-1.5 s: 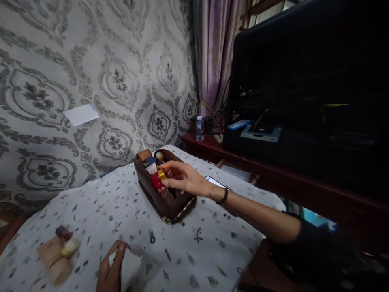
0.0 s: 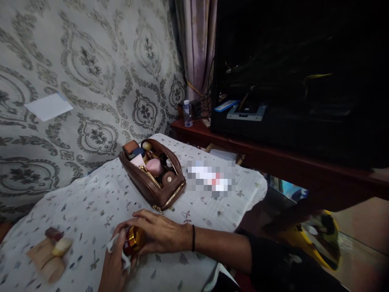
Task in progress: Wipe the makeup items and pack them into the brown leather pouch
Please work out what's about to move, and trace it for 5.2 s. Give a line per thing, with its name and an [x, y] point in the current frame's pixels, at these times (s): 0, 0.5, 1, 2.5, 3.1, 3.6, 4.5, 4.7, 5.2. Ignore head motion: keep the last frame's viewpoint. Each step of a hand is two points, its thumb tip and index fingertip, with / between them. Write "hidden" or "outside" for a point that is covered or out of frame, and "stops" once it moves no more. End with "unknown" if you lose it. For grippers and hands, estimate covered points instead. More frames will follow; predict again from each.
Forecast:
red jar with gold lid: [135, 238] [139, 238] [139, 241] [129, 208] [144, 152] [146, 156] [148, 159] stops
white wipe: [120, 250] [124, 247] [122, 249] hidden [128, 251] [133, 253] stops
left hand: [135, 245]/[127, 229] [130, 231]/[129, 222] [129, 232]/[127, 226] unknown
right hand: [135, 258]/[124, 225] [137, 253]/[131, 231] [136, 264]/[132, 234] [138, 225]/[130, 192] [147, 155]/[145, 152] [149, 159]/[147, 155] [142, 148]/[143, 149] [143, 148]/[141, 149] [143, 149]/[144, 150]

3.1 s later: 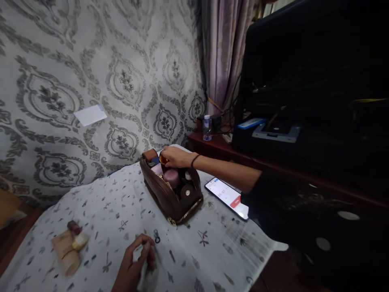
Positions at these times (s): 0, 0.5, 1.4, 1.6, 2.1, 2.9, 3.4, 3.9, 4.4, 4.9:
round pale yellow container: hidden hidden hidden hidden hidden [165, 167] [171, 177] [179, 187] [179, 185] [177, 185]
left hand: [151, 239]/[153, 248] [152, 241]/[154, 250] [152, 244]/[155, 252] [153, 243]/[155, 254] stops
right hand: [166, 165]/[164, 162] [167, 169]/[165, 165] [162, 158]/[162, 159] [163, 157]/[160, 158] [162, 159]/[163, 159] [165, 161]/[163, 162] [173, 173]/[174, 173] [179, 186]/[173, 185] [182, 185]/[179, 186] [177, 185]/[181, 186]

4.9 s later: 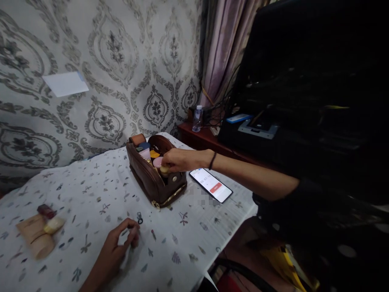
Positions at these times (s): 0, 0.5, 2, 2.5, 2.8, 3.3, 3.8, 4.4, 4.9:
white wipe: [126, 243] [126, 244] [44, 210] [61, 198] [87, 190] [93, 220] [83, 221] [100, 224] [97, 227]
small pink lip gloss bottle: [46, 212] [46, 212] hidden hidden [90, 205] [105, 223] [103, 228] stops
left hand: [137, 225]/[137, 235] [138, 224]/[137, 235] [44, 219]/[52, 201] [60, 203]/[63, 196] [91, 194]/[94, 182] [84, 209]/[98, 211] [91, 213]/[90, 211] [100, 227]/[101, 217] [98, 217]/[101, 212]
right hand: [165, 170]/[169, 171] [164, 174]/[159, 173] [98, 240]/[103, 236] [99, 245]/[106, 240] [106, 223]/[107, 215] [106, 227]/[109, 219] [105, 229]/[107, 219] [106, 226]/[103, 216] [106, 227]/[103, 222]

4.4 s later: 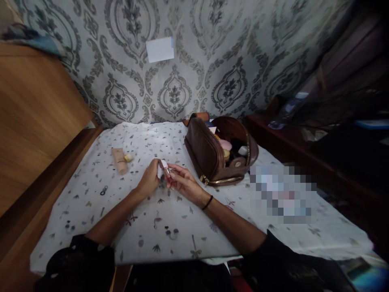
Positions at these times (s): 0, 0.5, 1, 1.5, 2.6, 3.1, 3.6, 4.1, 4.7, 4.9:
white wipe: [160, 171] [161, 172] [155, 166] [159, 169] [165, 177] [163, 173] [163, 176] [158, 171] [166, 179] [166, 179]
small pink lip gloss bottle: [167, 173] [167, 172] [168, 171] [169, 174] [174, 169] [170, 171] [171, 171] [166, 173] [171, 169] [172, 171]
left hand: [159, 174]/[162, 167] [164, 165]/[163, 164] [159, 164]/[160, 161] [162, 167]/[165, 166] [167, 175]/[171, 177] [164, 172]/[167, 170] [165, 175]/[171, 174] [162, 166]/[160, 163] [169, 177]/[172, 177] [170, 177]/[171, 176]
right hand: [170, 174]/[165, 166] [169, 174]/[165, 171] [166, 176]/[166, 166] [165, 182]/[167, 161] [168, 180]/[176, 160] [167, 182]/[171, 162] [166, 182]/[173, 164] [168, 182]/[168, 163] [173, 171]/[172, 160] [172, 173]/[170, 163]

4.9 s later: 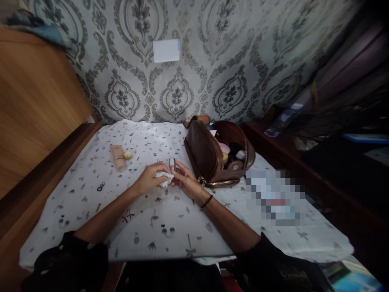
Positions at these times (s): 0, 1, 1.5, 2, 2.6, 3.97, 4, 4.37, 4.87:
white wipe: [165, 178] [166, 179] [159, 171] [168, 181] [162, 172] [166, 178] [166, 178] [167, 179] [159, 174]
small pink lip gloss bottle: [173, 170] [171, 172] [169, 176] [168, 169] [170, 170] [175, 164] [176, 164] [174, 165] [169, 171]
left hand: [169, 176]/[170, 175] [169, 177]/[172, 177] [162, 166]/[162, 167] [170, 179]/[174, 179] [165, 170]/[166, 171] [171, 176]/[170, 173] [171, 176]/[170, 172] [170, 177]/[171, 171] [166, 167]/[165, 161]
right hand: [171, 172]/[170, 163] [171, 170]/[168, 165] [170, 172]/[166, 167] [171, 170]/[168, 168] [170, 171]/[169, 169] [177, 165]/[175, 165] [177, 165]/[175, 165] [176, 166]/[173, 165] [171, 170]/[167, 169]

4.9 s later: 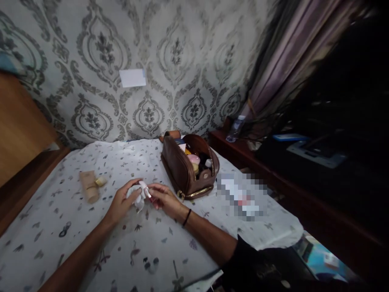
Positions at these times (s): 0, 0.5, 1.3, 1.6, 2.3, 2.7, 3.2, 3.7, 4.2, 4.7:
white wipe: [136, 197] [133, 201] [141, 207] [143, 206] [106, 173] [106, 177] [113, 181] [133, 189] [130, 191] [142, 193]
small pink lip gloss bottle: [146, 191] [161, 175] hidden hidden hidden hidden hidden hidden hidden hidden
small pale yellow bottle: [101, 182] [101, 182] [101, 182] [101, 182] hidden hidden hidden [141, 189] [140, 192] [148, 193]
left hand: [142, 188]/[142, 180] [141, 185]/[140, 184] [149, 189]/[146, 192] [150, 190]/[147, 193] [108, 173]/[111, 172] [107, 180]/[109, 175] [114, 181]/[118, 178] [140, 189]/[143, 181] [136, 181]/[139, 183] [144, 192]/[146, 181]
right hand: [148, 191]/[145, 189] [168, 179]/[160, 170] [193, 141]/[191, 142] [195, 132]/[196, 135] [135, 200]/[141, 207] [130, 202]/[133, 206] [133, 197]/[133, 192] [139, 193]/[141, 185] [137, 200]/[136, 186] [144, 196]/[142, 189]

